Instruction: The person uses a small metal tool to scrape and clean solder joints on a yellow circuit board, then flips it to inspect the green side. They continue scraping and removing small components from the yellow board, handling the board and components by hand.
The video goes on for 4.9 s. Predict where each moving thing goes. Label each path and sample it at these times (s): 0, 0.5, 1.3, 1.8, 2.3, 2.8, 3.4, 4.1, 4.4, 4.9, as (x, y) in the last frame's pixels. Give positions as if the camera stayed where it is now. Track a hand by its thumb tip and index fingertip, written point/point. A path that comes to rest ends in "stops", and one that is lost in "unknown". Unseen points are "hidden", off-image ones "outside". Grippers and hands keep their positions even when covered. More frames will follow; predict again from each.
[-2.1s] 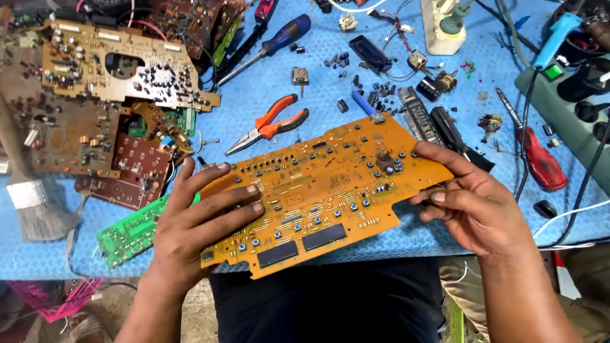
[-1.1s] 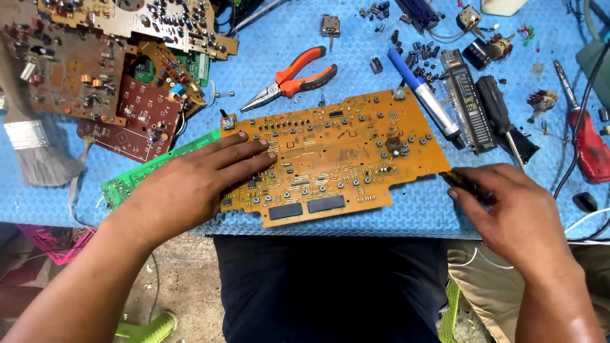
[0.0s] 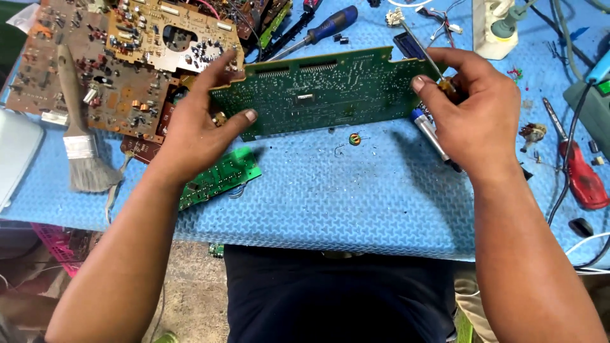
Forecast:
yellow circuit board: (319, 95) (335, 170) stops
small metal screwdriver: (438, 76) (457, 206) (395, 227) (391, 225) (389, 228) (388, 226) (390, 223) (389, 224) (386, 225) (380, 229)
left hand: (252, 115)/(232, 49) (290, 220)/(301, 205) (364, 213)/(365, 197) (363, 215)/(363, 196) (363, 217)/(364, 197) (363, 215)/(363, 198) (364, 216)/(365, 197) (363, 216)/(364, 196) (361, 207)/(365, 197) (363, 205)/(363, 201)
right hand: (420, 81)/(429, 55) (435, 219)/(439, 199) (415, 246)/(394, 220) (408, 249)/(391, 221) (400, 253)/(385, 223) (404, 254)/(385, 224) (408, 249)/(384, 215) (404, 252)/(387, 219) (400, 254)/(385, 220) (385, 252)/(375, 221)

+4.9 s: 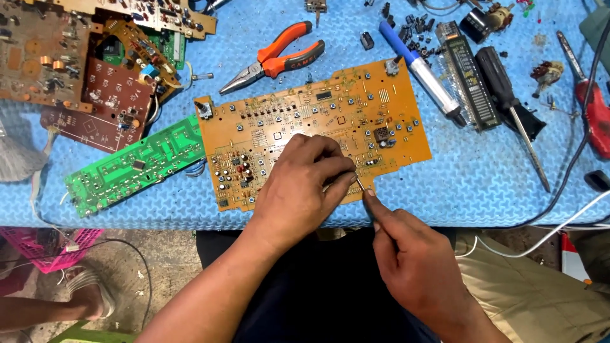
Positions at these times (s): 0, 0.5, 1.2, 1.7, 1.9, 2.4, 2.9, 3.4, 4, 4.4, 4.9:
small metal screwdriver: (374, 202) (373, 201) (374, 203) (396, 206) (386, 200) (387, 189) (385, 179) (385, 176) (382, 175) (382, 175) (409, 169)
right hand: (380, 228)/(367, 193) (381, 225)/(368, 191) (381, 221)/(370, 193) (401, 223)/(392, 191) (401, 221)/(386, 191) (406, 210)/(387, 187) (412, 197)/(390, 176) (405, 182)/(384, 172) (392, 180)/(374, 171) (393, 181)/(376, 170) (413, 177)/(406, 155)

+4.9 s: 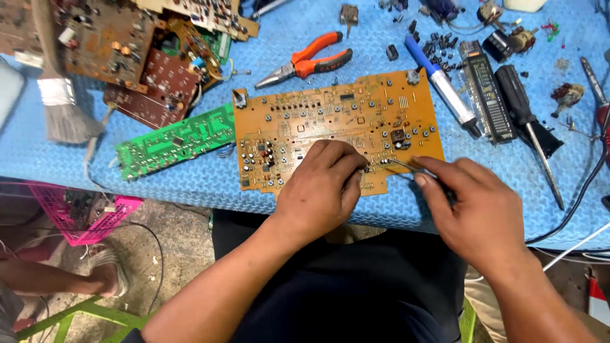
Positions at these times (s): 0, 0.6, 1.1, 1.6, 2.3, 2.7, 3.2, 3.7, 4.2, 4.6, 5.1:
yellow circuit board: (336, 133) (340, 142) (356, 92) (355, 154) (364, 165) (360, 163) stops
small metal screwdriver: (419, 171) (410, 191) (438, 167) (455, 117) (433, 126) (408, 125) (401, 121) stops
left hand: (361, 173)/(365, 162) (333, 122)/(336, 75) (327, 71)/(324, 58) (314, 176)/(295, 196) (370, 111)/(382, 107) (371, 113)/(384, 113) (372, 110)/(384, 113) stops
right hand: (422, 178)/(418, 158) (396, 194)/(404, 169) (419, 169)/(430, 132) (428, 132)/(423, 112) (435, 135)/(420, 111) (422, 135)/(405, 116) (419, 128)/(400, 116) (414, 146)/(398, 122) (410, 147)/(396, 124) (414, 136)/(396, 119) (409, 135)/(397, 120)

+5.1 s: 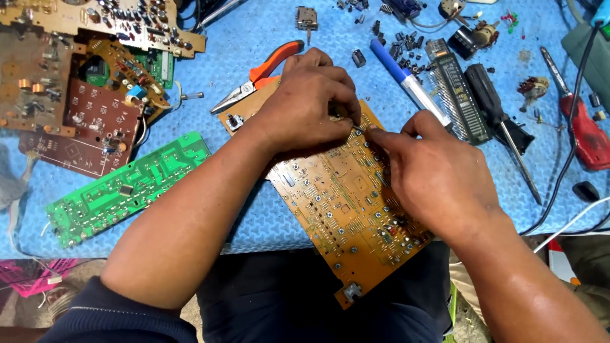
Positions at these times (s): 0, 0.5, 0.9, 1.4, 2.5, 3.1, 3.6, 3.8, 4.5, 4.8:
small metal screwdriver: (374, 136) (386, 139) (377, 139) (373, 139) (472, 68) (448, 115) (388, 151) (388, 151) (380, 148) (380, 148)
left hand: (350, 125)/(358, 125) (349, 125)/(357, 124) (350, 123)/(357, 124) (351, 122)/(357, 124) (360, 110)/(366, 104) (343, 114)/(359, 117) (354, 133)/(365, 131) (353, 133)/(364, 134) (357, 136)/(365, 137) (354, 128)/(367, 121)
right hand: (388, 149)/(372, 131) (408, 158)/(387, 129) (396, 157)/(376, 132) (388, 163)/(372, 132) (446, 75)/(451, 61) (432, 119)/(431, 96) (407, 168)/(390, 144) (405, 168)/(387, 140) (397, 171)/(376, 144) (397, 166)/(377, 140)

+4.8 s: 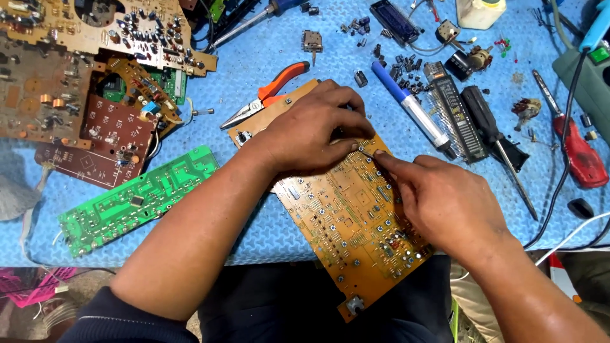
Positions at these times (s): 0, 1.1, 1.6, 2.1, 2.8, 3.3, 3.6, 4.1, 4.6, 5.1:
small metal screwdriver: (381, 163) (381, 162) (379, 162) (380, 161) (378, 159) (377, 161) (387, 170) (380, 165) (379, 164) (391, 176)
left hand: (357, 144)/(369, 137) (348, 144)/(375, 125) (346, 143)/(374, 123) (349, 146)/(367, 132) (350, 149)/(364, 143) (353, 142)/(365, 147) stops
right hand: (398, 180)/(378, 156) (398, 184)/(377, 155) (395, 182)/(376, 155) (399, 183)/(377, 156) (394, 176)/(376, 156) (385, 182)/(373, 156) (393, 186)/(386, 151) (391, 189)/(375, 158) (391, 180)/(374, 153) (402, 200)/(386, 170)

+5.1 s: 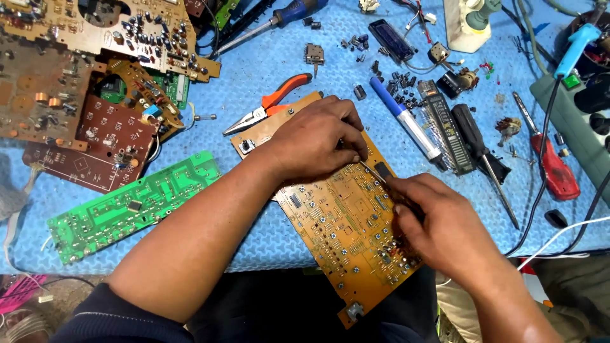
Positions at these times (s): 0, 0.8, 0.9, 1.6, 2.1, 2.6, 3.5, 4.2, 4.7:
yellow circuit board: (340, 204) (339, 205) (340, 205) (342, 203) (338, 203) (355, 195) (384, 165) (377, 157) (371, 157)
small metal screwdriver: (390, 186) (386, 182) (387, 182) (425, 185) (411, 163) (453, 180) (498, 187) (488, 219) (394, 208)
left hand: (359, 158)/(364, 160) (357, 159)/(361, 159) (357, 159)/(363, 159) (356, 152)/(368, 148) (324, 246)/(290, 246) (334, 260)/(297, 232) (355, 94)/(367, 87) (354, 202)/(360, 197) (355, 207)/(361, 199)
right hand: (400, 210)/(385, 180) (396, 193)/(386, 181) (395, 191)/(387, 179) (420, 192)/(417, 168) (388, 174)/(395, 162) (431, 188)/(430, 181) (459, 202)/(465, 198) (463, 213)/(482, 204) (411, 221)/(396, 202)

